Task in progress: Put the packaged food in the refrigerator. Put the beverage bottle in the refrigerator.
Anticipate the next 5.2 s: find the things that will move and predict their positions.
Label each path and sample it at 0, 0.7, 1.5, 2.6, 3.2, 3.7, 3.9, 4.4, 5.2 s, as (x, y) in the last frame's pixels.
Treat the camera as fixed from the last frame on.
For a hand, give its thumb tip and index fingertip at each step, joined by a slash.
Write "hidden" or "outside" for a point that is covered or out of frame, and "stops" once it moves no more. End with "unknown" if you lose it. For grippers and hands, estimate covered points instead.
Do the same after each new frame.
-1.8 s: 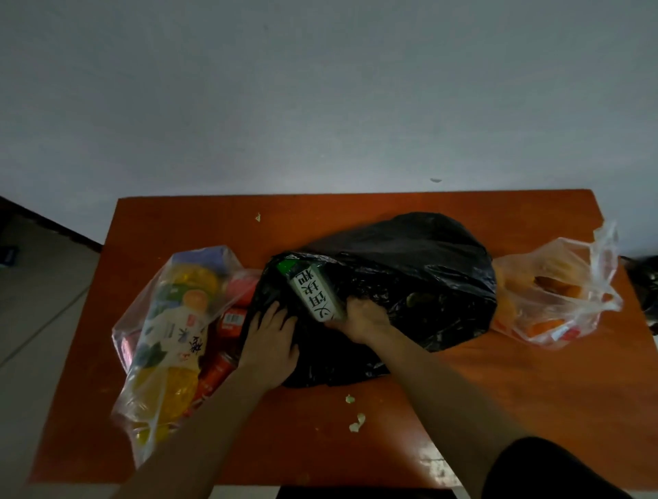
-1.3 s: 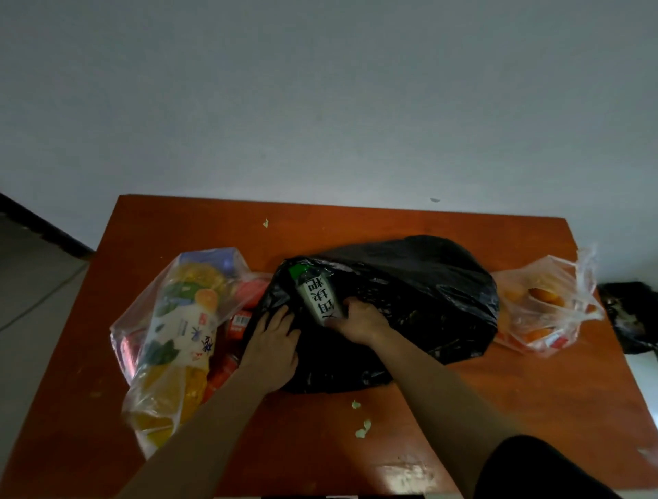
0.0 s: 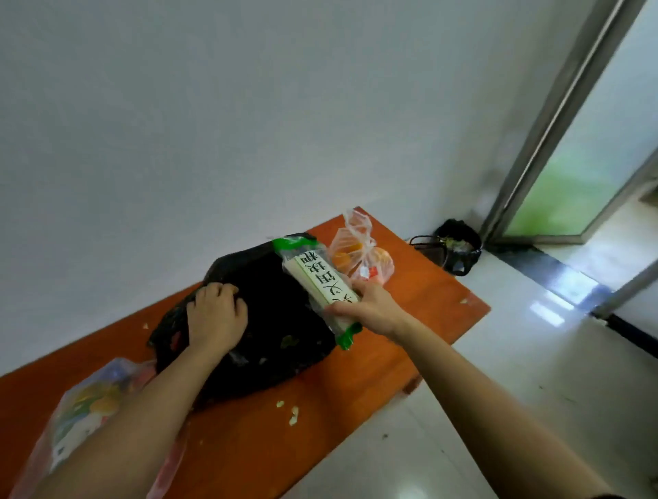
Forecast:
white and green food packet: (320, 283) outside hidden hidden hidden hidden hidden hidden hidden
left hand: (239, 302)/(233, 295) outside unknown
right hand: (327, 310)/(336, 299) outside unknown

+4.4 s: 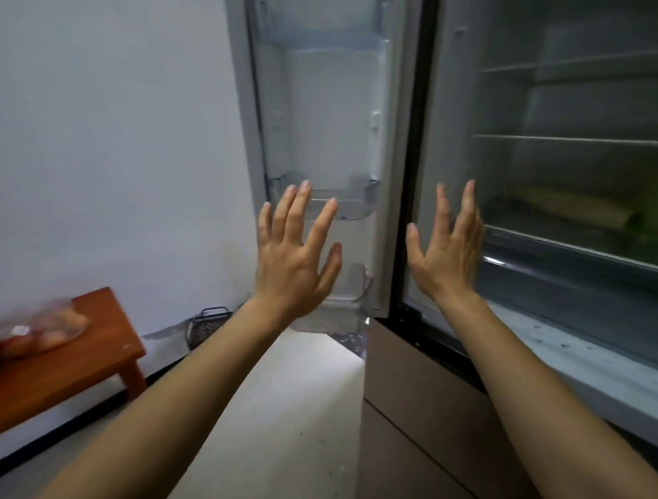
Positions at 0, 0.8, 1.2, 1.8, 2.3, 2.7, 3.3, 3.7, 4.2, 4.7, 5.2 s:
left hand: (333, 242)/(326, 201) outside outside outside outside outside outside outside outside outside outside
right hand: (414, 224)/(445, 186) outside outside outside outside outside outside outside outside outside outside

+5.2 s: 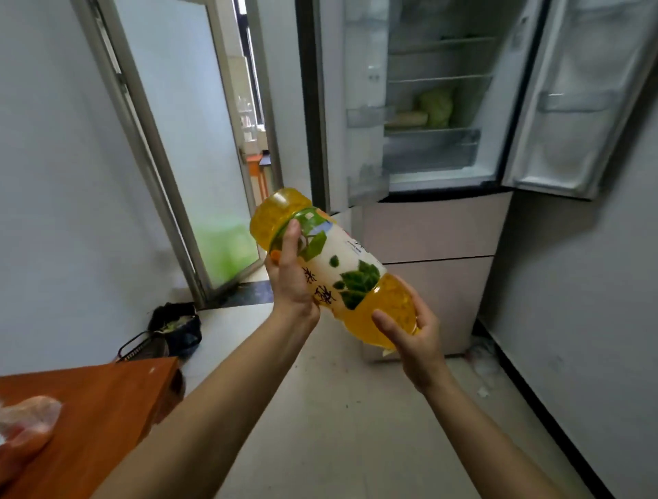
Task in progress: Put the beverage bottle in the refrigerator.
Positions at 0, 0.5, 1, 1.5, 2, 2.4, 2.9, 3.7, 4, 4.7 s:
large orange juice bottle: (334, 270) (426, 191) (467, 146) (441, 94) (434, 77) (425, 79) (422, 78) (408, 74) stops
left hand: (301, 224)/(301, 230) (420, 137)/(410, 148) (447, 88)/(433, 103) (449, 55)/(426, 65) (431, 51)/(423, 67) (423, 78)/(416, 82) (422, 80)/(416, 84) (422, 91)/(412, 82) (424, 98)/(414, 88) (359, 163)/(343, 148)
right hand: (378, 317)/(391, 278) (462, 198)/(473, 180) (475, 129)/(490, 120) (486, 76)/(494, 66) (465, 52)/(478, 45) (438, 62)/(456, 52) (437, 57)/(453, 52) (450, 85)/(460, 72) (448, 89)/(458, 75) (375, 148)/(389, 124)

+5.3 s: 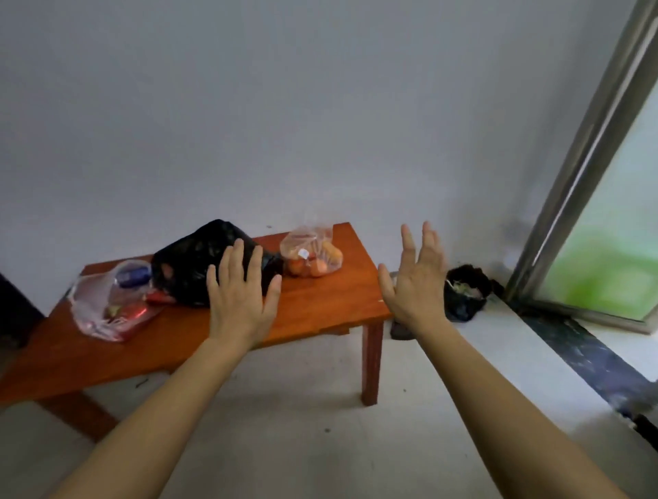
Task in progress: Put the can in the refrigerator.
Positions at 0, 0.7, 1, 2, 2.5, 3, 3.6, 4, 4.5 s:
red cola can: (130, 314) (130, 314) (130, 314) (132, 313) (122, 283) (120, 181) (188, 155) (268, 180) outside
red cola can: (159, 297) (159, 297) (159, 297) (162, 296) (156, 269) (178, 181) (246, 177) (335, 240) hidden
left hand: (276, 276)/(255, 251) (144, 261)/(125, 252) (114, 268)/(110, 269) (142, 313)/(124, 307) (133, 281)/(113, 277) (135, 187)/(114, 175) (193, 161)/(182, 136) (261, 191)/(262, 144) outside
right hand: (382, 266)/(407, 229) (221, 232)/(223, 212) (174, 244)/(171, 232) (161, 301)/(158, 281) (142, 274)/(159, 256) (164, 188)/(177, 167) (216, 178)/(242, 150) (280, 227)/(323, 197) unknown

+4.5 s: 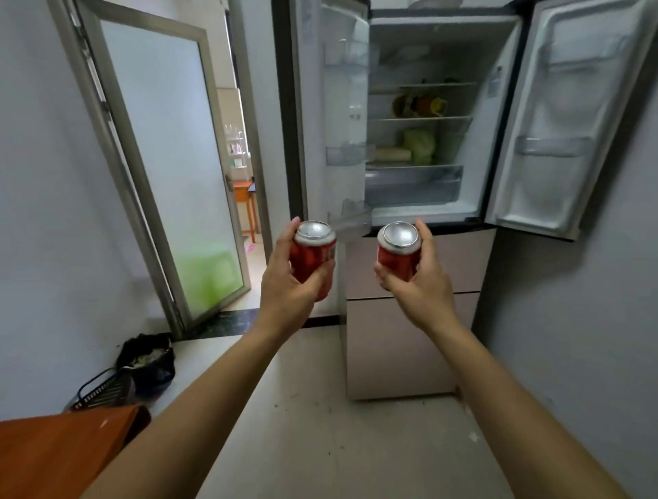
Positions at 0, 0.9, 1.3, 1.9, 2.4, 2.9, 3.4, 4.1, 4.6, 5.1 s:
red cola can: (314, 257) (346, 194) (346, 202) (342, 212) (338, 212) stops
red cola can: (399, 252) (399, 192) (375, 188) (360, 200) (359, 209) stops
left hand: (331, 266)/(300, 218) (363, 198)/(340, 180) (360, 205)/(339, 188) (352, 213)/(339, 197) (347, 211)/(336, 204) (343, 219)/(325, 210) (271, 283)/(235, 278) outside unknown
right hand: (375, 266)/(415, 219) (388, 197)/(405, 178) (369, 192)/(379, 174) (359, 204)/(357, 185) (360, 209)/(354, 196) (363, 206)/(361, 196) (291, 260)/(283, 237) outside outside unknown

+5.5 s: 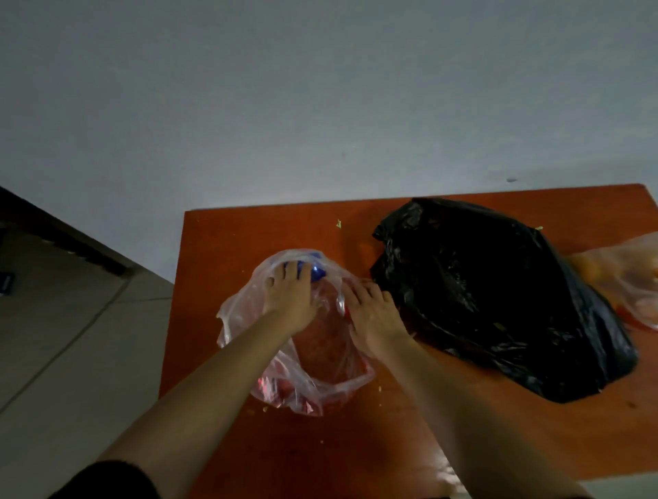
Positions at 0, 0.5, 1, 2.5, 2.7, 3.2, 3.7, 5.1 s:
red cola can: (351, 309) (362, 327) (400, 307) hidden hidden hidden hidden hidden
blue Pepsi can: (308, 269) (309, 277) (332, 309) hidden hidden hidden hidden hidden
left hand: (316, 295)/(306, 263) (316, 294)/(306, 256) (364, 334)/(332, 291) unknown
right hand: (351, 320)/(346, 279) (359, 339)/(359, 298) (385, 326)/(420, 290) unknown

